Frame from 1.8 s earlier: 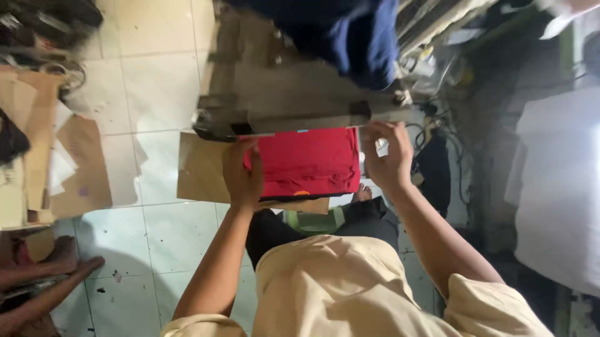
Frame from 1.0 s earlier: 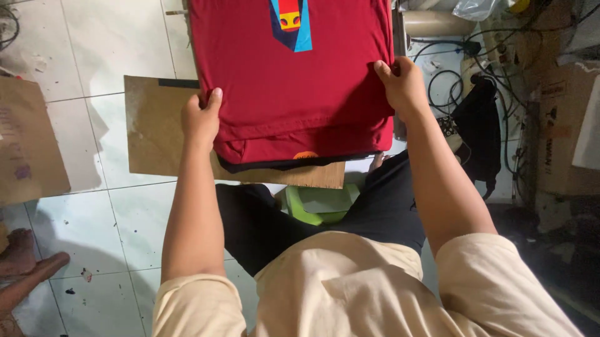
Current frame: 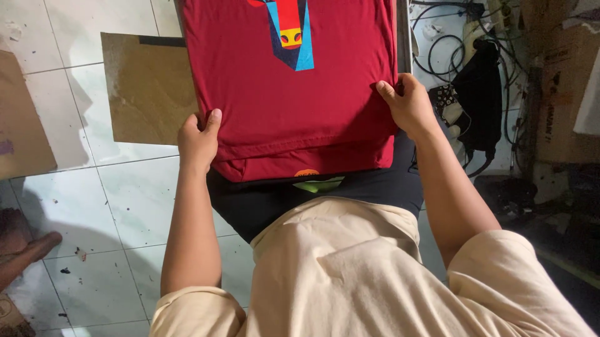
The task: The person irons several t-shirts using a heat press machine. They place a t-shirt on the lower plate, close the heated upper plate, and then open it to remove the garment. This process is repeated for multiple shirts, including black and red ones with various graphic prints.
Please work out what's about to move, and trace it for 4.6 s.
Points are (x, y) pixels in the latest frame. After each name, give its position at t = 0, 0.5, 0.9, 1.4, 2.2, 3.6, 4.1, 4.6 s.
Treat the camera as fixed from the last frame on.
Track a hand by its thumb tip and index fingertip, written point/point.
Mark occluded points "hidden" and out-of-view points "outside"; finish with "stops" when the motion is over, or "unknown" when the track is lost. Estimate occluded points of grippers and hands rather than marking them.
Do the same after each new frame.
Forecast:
red t-shirt with bull print: (294, 66) (293, 82) (295, 90) (304, 92) (299, 79) (301, 82) (313, 88) (322, 0)
left hand: (217, 109)/(208, 118) (214, 111)/(191, 101) (204, 107)/(204, 109) (202, 108)/(207, 113) (220, 116)/(212, 116) (214, 76)/(200, 78) (143, 70)/(139, 71) (129, 26)/(108, 30)
right hand: (381, 85)/(390, 86) (381, 84)/(397, 74) (396, 78)/(396, 81) (393, 88)/(403, 93) (382, 100)/(389, 97) (392, 76)/(392, 79) (480, 48)/(496, 37) unknown

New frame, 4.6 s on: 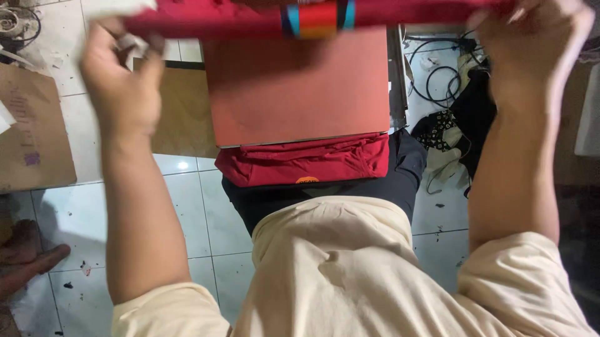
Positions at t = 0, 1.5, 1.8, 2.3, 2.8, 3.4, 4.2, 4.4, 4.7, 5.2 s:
red t-shirt with bull print: (317, 17) (60, 170) (119, 122) (167, 112) stops
red t-shirt with orange-hat bear print: (306, 162) (306, 162) (306, 162) (306, 162) (306, 162) (303, 157) (306, 151) (306, 147) (308, 146) (298, 87)
left hand: (161, 35)/(145, 36) outside (92, 196)/(88, 185) (187, 157)/(187, 152) (275, 155)/(273, 145) (266, 137)/(264, 133) (281, 171)/(278, 166) (271, 152)/(269, 148) (262, 148)/(254, 135) (216, 81)/(213, 75)

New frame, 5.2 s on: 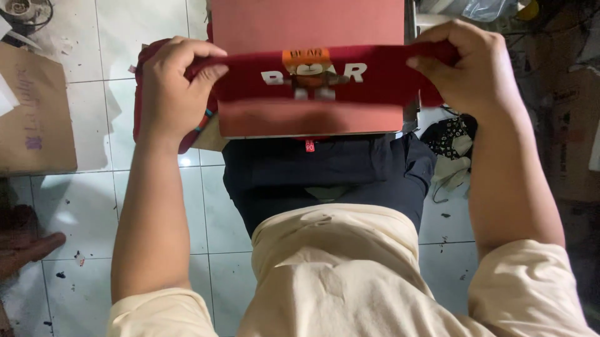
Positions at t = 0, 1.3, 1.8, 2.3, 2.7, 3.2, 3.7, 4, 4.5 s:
red t-shirt with orange-hat bear print: (311, 77) (307, 108) (162, 124) (82, 88) (169, 97) stops
black t-shirt with orange-hat bear print: (309, 161) (309, 161) (309, 161) (309, 161) (309, 161) (309, 161) (320, 158) (319, 144) (320, 82)
left hand: (226, 63)/(223, 55) (239, 121)/(239, 116) (22, 156)/(8, 159) (41, 141)/(43, 135) (172, 151)/(170, 145) (291, 152)/(287, 148) (302, 171)/(303, 165) (288, 160)/(287, 150) (273, 85)/(259, 76)
right hand: (413, 60)/(417, 44) (385, 93)/(369, 81) (241, 23)/(261, 14) (177, 23)/(180, 38) (233, 57)/(221, 62) (334, 96)/(333, 101) (342, 184)/(343, 155) (355, 148)/(356, 143) (394, 75)/(392, 66)

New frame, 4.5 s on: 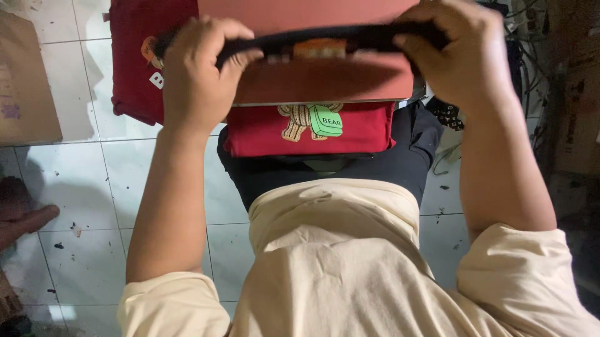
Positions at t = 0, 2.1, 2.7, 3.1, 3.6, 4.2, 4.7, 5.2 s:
black t-shirt with orange-hat bear print: (317, 43) outside outside (323, 11) (327, 7) (320, 4) (316, 28) (311, 41)
left hand: (263, 46)/(246, 35) outside (238, 18)/(232, 13) (225, 18)/(225, 30) outside (227, 41)/(214, 45) (233, 72)/(232, 60) (245, 95)/(245, 79)

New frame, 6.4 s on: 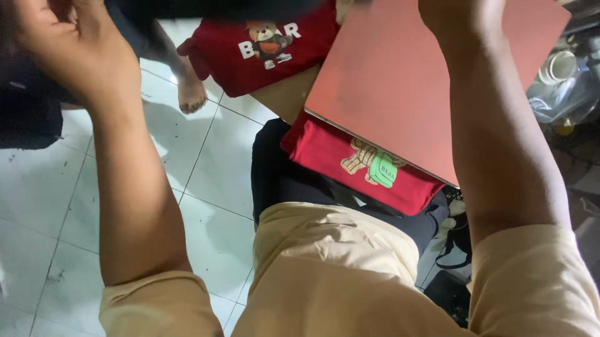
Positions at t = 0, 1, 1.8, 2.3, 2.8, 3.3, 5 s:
black t-shirt with orange-hat bear print: (216, 9) (321, 48) stops
red t-shirt with green-bag teddy print: (366, 164) (366, 164) (378, 161) (460, 112) (405, 116) (405, 118) (449, 85)
right hand: (396, 23)/(393, 31) (433, 133)/(433, 133) (416, 185)/(416, 177) (531, 159)/(536, 142) (476, 139)/(479, 134) (491, 143)/(502, 144) (578, 105)/(598, 104)

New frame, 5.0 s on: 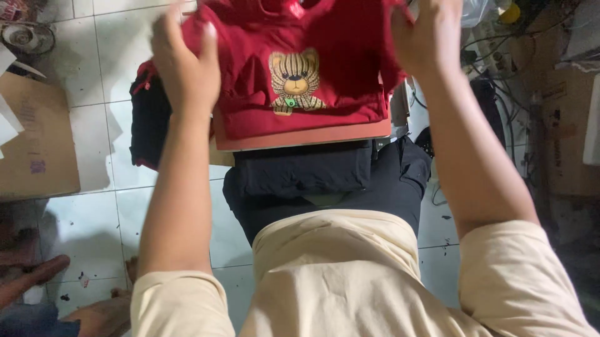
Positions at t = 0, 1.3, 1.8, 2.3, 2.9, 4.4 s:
red t-shirt with green-bag teddy print: (298, 70) (303, 87) (307, 83) (309, 31) (294, 72) (155, 120)
left hand: (208, 31)/(188, 21) (226, 105)/(224, 108) (162, 73)/(157, 69) (191, 82)/(171, 71) (219, 124)/(218, 123) (217, 163)/(218, 156)
right hand: (399, 19)/(406, 10) (386, 85)/(386, 84) (454, 47)/(465, 26) (434, 56)/(456, 40) (396, 93)/(393, 91) (278, 84)/(271, 84)

